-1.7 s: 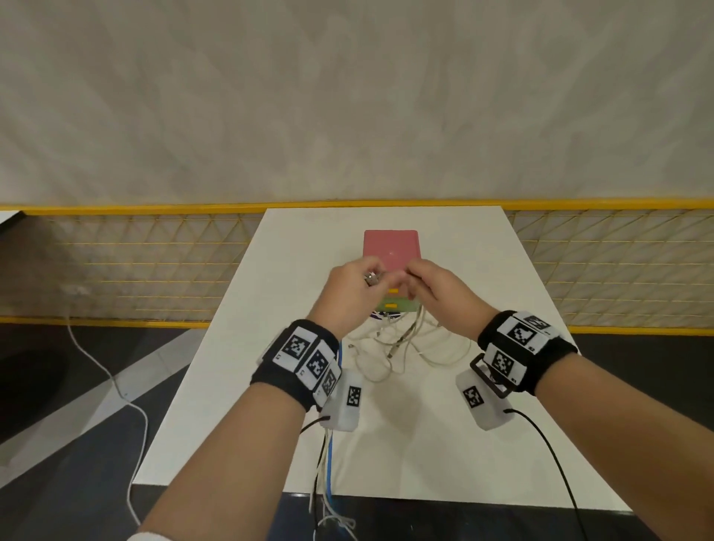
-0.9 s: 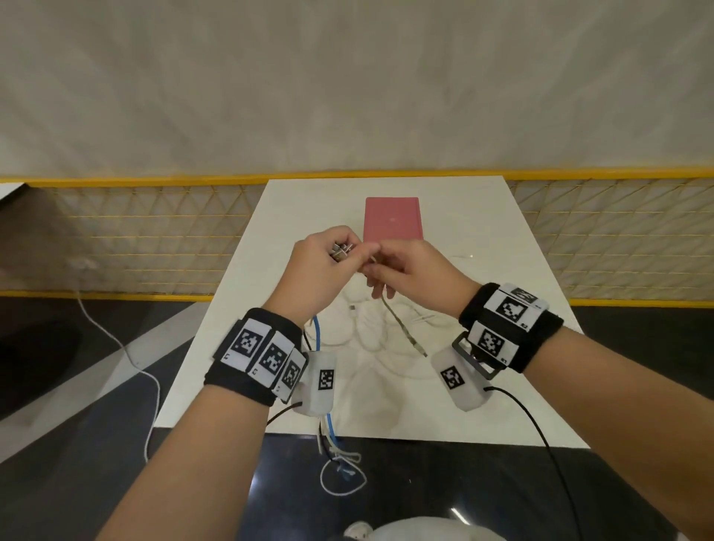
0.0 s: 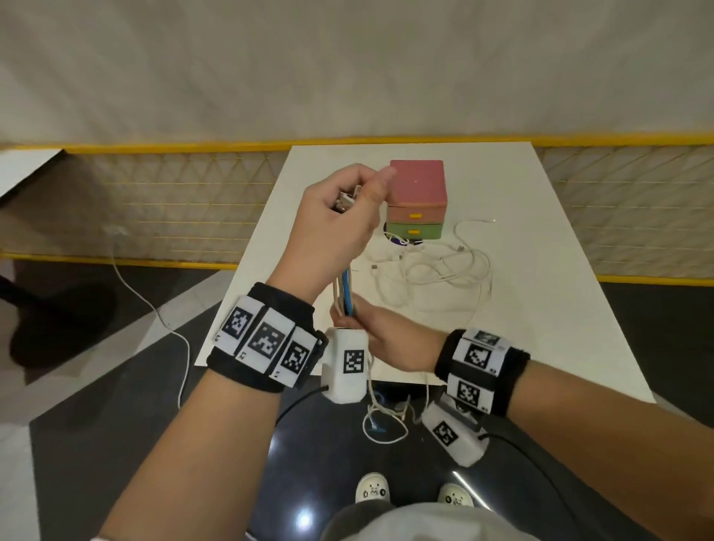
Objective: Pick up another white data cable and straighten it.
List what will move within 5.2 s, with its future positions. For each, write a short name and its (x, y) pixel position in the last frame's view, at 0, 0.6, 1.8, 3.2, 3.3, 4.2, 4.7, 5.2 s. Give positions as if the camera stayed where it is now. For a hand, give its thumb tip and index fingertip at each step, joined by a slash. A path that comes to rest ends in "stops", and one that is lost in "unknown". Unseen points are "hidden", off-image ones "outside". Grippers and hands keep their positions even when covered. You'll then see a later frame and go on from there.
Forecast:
bundle of white, blue and black cables: (345, 303) (342, 297) (353, 273) (335, 319) (345, 326) (351, 342) (346, 325) (358, 319)
white data cable: hidden (382, 279) (383, 259) (422, 193) (418, 199) (406, 167) (415, 174) (414, 168)
left hand: (383, 170)/(386, 204) (350, 190)/(352, 223) (361, 160)/(373, 173) (339, 144)/(327, 133) (386, 158)/(362, 118) (414, 170)/(402, 129) (354, 140)/(349, 133) (390, 140)/(389, 159)
right hand: (338, 320)/(337, 330) (397, 292)/(388, 290) (386, 259)/(381, 272) (439, 198)/(437, 216) (430, 196)/(428, 213) (413, 167)/(406, 174) (449, 178)/(444, 192) (438, 188)/(438, 196)

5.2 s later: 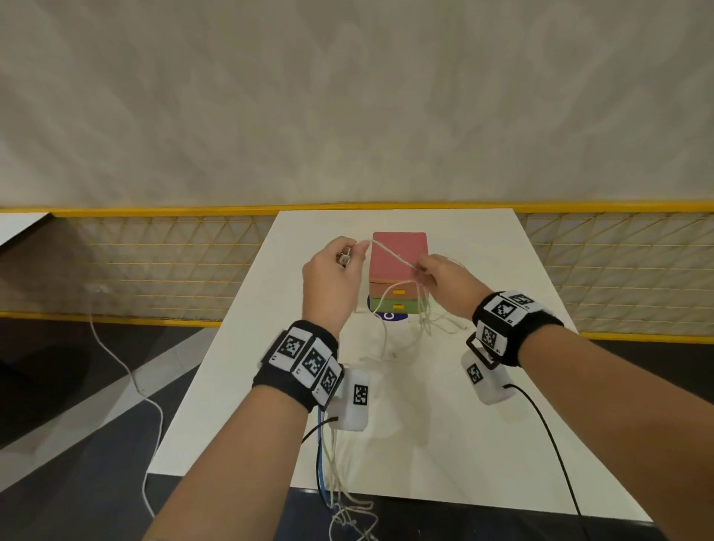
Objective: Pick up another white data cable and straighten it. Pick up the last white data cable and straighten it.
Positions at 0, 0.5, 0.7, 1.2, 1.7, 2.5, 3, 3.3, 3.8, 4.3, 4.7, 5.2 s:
bundle of white, blue and black cables: (326, 441) (323, 439) (324, 371) (309, 413) (299, 438) (336, 407) (327, 394) (327, 381) (333, 375) (336, 380) (352, 354) (350, 361)
white data cable: (393, 253) (394, 273) (382, 312) (376, 403) (344, 498) hidden hidden hidden hidden hidden hidden hidden
white data cable: hidden hidden hidden (438, 307) (438, 307) (438, 307) (438, 307) (438, 307) (441, 302) (414, 286) (400, 340) (415, 299)
left hand: (362, 237)/(362, 254) (389, 273)/(385, 289) (389, 289)/(383, 297) (357, 299)/(358, 322) (335, 301)/(336, 333) (353, 303)/(349, 340) (341, 281)/(345, 309) (342, 270)/(340, 302) (346, 269)/(345, 302) (351, 278)/(349, 294) (355, 251)/(366, 257) (411, 274)/(404, 279)
right hand: (417, 275)/(418, 282) (393, 286)/(384, 258) (401, 306)/(378, 296) (376, 448)/(391, 444) (361, 481)/(350, 484) (322, 420)/(323, 423) (399, 342)/(387, 340) (404, 344)/(399, 341) (417, 351)/(408, 340) (396, 311)/(395, 311) (397, 339)/(394, 352) (416, 278)/(415, 289)

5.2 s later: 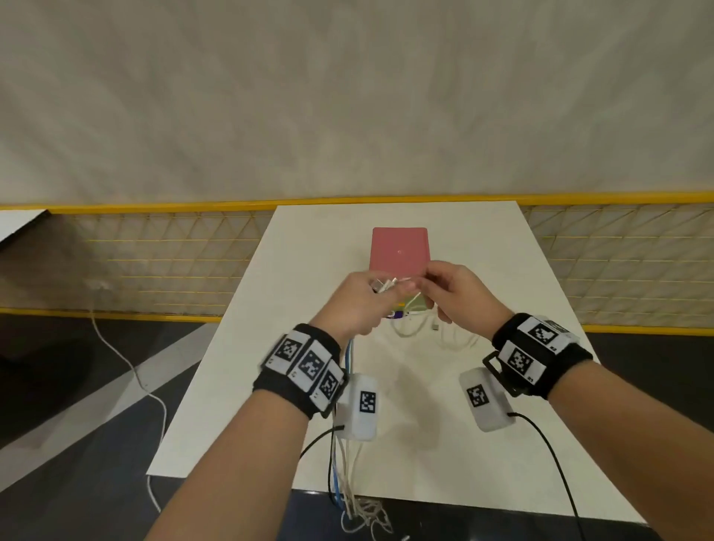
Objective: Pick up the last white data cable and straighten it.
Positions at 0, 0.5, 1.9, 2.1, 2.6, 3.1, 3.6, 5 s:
bundle of white, blue and black cables: (348, 366) (327, 457) (323, 476) (313, 487) (306, 496) (304, 459) (328, 473) (325, 428)
white data cable: (415, 299) (396, 292) (398, 267) (387, 262) (370, 254) (402, 505) outside hidden
left hand: (411, 275)/(403, 280) (377, 268)/(374, 244) (343, 242)/(336, 264) (319, 243)/(316, 232) (299, 240)/(301, 263) (399, 382)/(395, 383) (392, 346)/(408, 355) (351, 312)/(346, 321)
right hand: (416, 279)/(415, 290) (410, 303)/(408, 322) (414, 284)/(412, 299) (426, 293)/(422, 308) (427, 291)/(424, 300) (408, 513)/(406, 524) (344, 477)/(338, 397) (389, 361)/(387, 365)

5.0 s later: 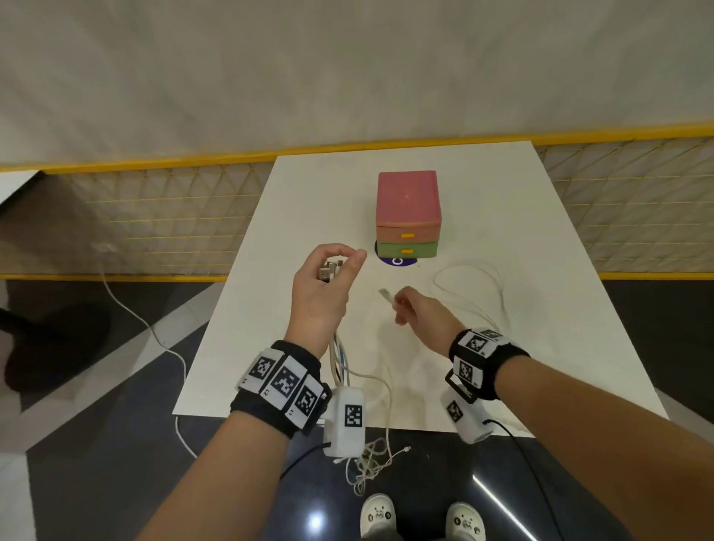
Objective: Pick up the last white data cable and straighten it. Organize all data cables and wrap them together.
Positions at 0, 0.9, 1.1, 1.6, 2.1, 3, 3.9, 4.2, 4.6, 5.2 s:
bundle of white, blue and black cables: (339, 363) (343, 351) (365, 369) (392, 417) (425, 411) (438, 414) (508, 383) (492, 344) (490, 342) (494, 335)
white data cable: (474, 284) (398, 355) hidden hidden hidden hidden hidden hidden hidden hidden
left hand: (360, 251)/(355, 260) (358, 220)/(356, 249) (401, 252)/(408, 255) (389, 248)/(386, 285) (424, 222)/(462, 242) (493, 284)/(465, 281) (430, 247)/(404, 281) (393, 234)/(397, 242) (417, 233)/(425, 227) (457, 251)/(457, 253)
right hand: (398, 304)/(397, 308) (372, 385)/(365, 316) (334, 375)/(330, 350) (343, 330)/(391, 353) (377, 299)/(414, 333) (393, 343)/(394, 322) (444, 328)/(482, 344) (453, 315)/(471, 348) (444, 314)/(463, 334) (422, 275)/(435, 301)

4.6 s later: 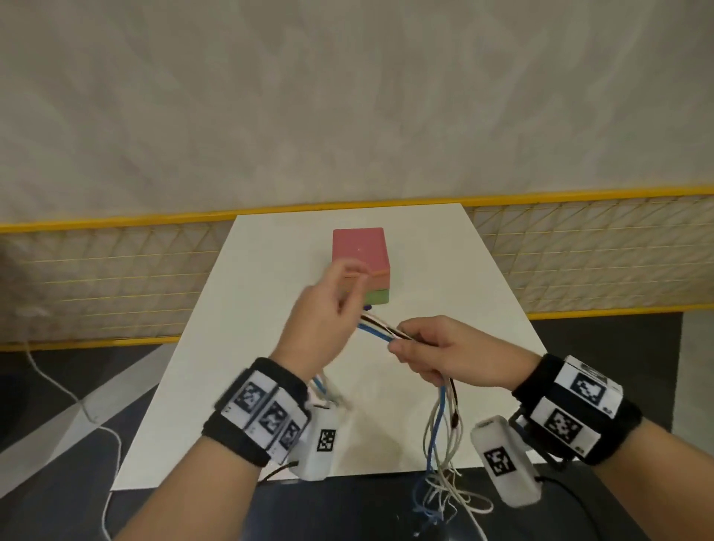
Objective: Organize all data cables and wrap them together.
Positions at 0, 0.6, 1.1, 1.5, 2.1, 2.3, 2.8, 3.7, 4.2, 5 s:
bundle of white, blue and black cables: (430, 366) (431, 357) (399, 302) (381, 295) (363, 229) (343, 205) (332, 211) (319, 179) (373, 260) (413, 266)
left hand: (364, 277)/(370, 272) (394, 289)/(397, 291) (330, 257)/(330, 287) (356, 266)/(352, 287) (344, 180)/(325, 230) (315, 146)/(289, 201) (298, 155)/(290, 211) (255, 136)/(266, 192) (354, 210)/(364, 242) (355, 311)/(351, 331)
right hand: (390, 345)/(408, 362) (370, 311)/(382, 333) (394, 304)/(393, 319) (389, 295)/(376, 297) (421, 349)/(403, 350) (441, 385)/(415, 341) (373, 299)/(368, 299) (421, 323)/(437, 335) (431, 263)/(430, 218) (437, 268)/(421, 261)

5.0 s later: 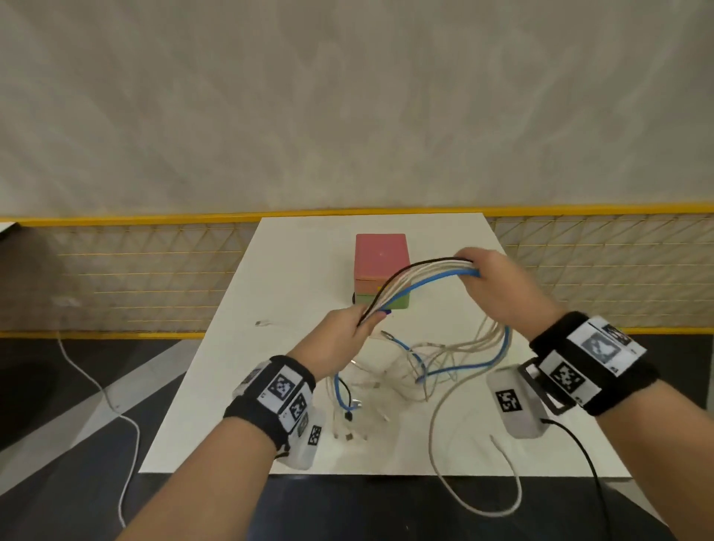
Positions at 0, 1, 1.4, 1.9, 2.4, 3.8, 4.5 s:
bundle of white, blue and black cables: (441, 270) (438, 331) (444, 309) (471, 377) (451, 366) (452, 357) (467, 356)
left hand: (382, 312)/(377, 331) (402, 311)/(399, 309) (400, 307)/(395, 300) (386, 295)/(391, 286) (399, 235)/(430, 240) (434, 248)/(429, 260) (443, 332)/(439, 276)
right hand: (463, 274)/(448, 266) (432, 348)/(426, 282) (434, 309)/(441, 316) (436, 298)/(425, 317) (410, 300)/(408, 313) (398, 298)/(399, 296) (411, 302)/(409, 313)

